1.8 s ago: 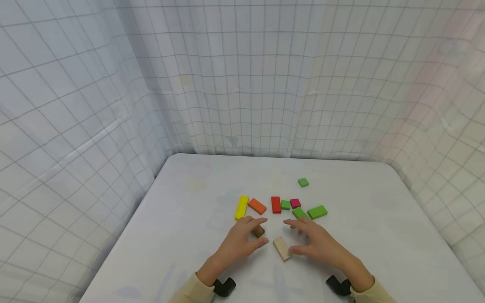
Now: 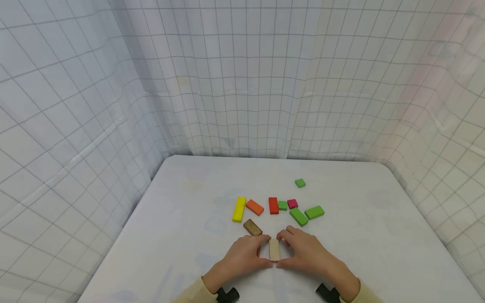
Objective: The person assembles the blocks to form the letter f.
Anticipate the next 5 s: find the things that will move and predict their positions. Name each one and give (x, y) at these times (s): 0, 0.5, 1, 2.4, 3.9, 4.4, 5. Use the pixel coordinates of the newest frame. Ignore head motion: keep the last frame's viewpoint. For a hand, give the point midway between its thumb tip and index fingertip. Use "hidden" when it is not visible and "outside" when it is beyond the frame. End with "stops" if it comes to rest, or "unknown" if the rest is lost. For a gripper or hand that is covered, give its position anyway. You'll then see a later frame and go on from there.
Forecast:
long yellow block: (239, 209) (239, 209) (239, 209) (239, 209) (239, 208) (243, 205) (259, 210)
left hand: (264, 252) (264, 251) (264, 251) (230, 204) (231, 209) (235, 205) (252, 209)

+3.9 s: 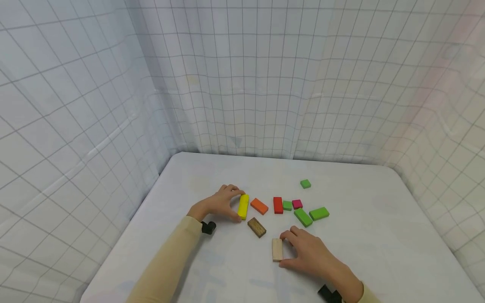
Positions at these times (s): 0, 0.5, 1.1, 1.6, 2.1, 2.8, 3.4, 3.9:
long yellow block: (243, 206) (247, 204) (263, 209) (271, 216) (274, 222) stops
left hand: (236, 207) (240, 204) (256, 208) (263, 215) (266, 222) (267, 221) unknown

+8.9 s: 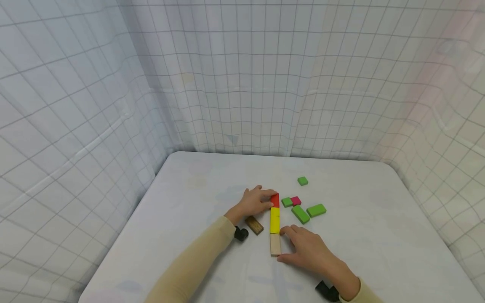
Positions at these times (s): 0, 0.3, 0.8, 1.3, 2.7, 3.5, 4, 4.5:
left hand: (267, 199) (268, 199) (268, 200) (268, 199) (253, 202) (251, 205) (253, 203) (255, 199)

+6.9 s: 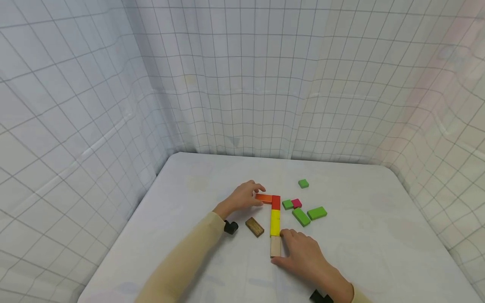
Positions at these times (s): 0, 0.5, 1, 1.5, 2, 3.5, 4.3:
dark brown wooden block: (255, 227) (255, 227) (255, 227) (255, 227) (256, 227) (253, 230) (255, 215)
left hand: (256, 198) (255, 201) (254, 212) (253, 223) (252, 228) (249, 228) (252, 211)

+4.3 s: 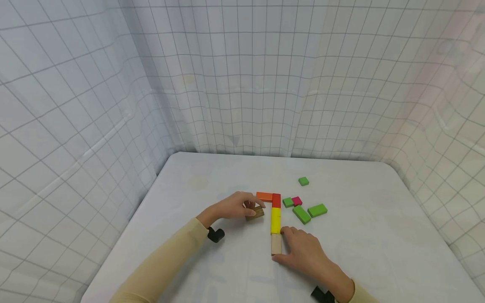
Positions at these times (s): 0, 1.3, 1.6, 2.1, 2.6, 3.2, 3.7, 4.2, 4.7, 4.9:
dark brown wooden block: (255, 214) (269, 183) (275, 181) (276, 185) stops
left hand: (252, 210) (264, 179) (268, 177) (269, 181) (270, 185) (270, 185) (270, 184) (269, 184) (269, 201) (271, 211)
right hand: (269, 245) (269, 246) (269, 246) (269, 245) (269, 245) (269, 245) (270, 245) (275, 240) (286, 221) (288, 218)

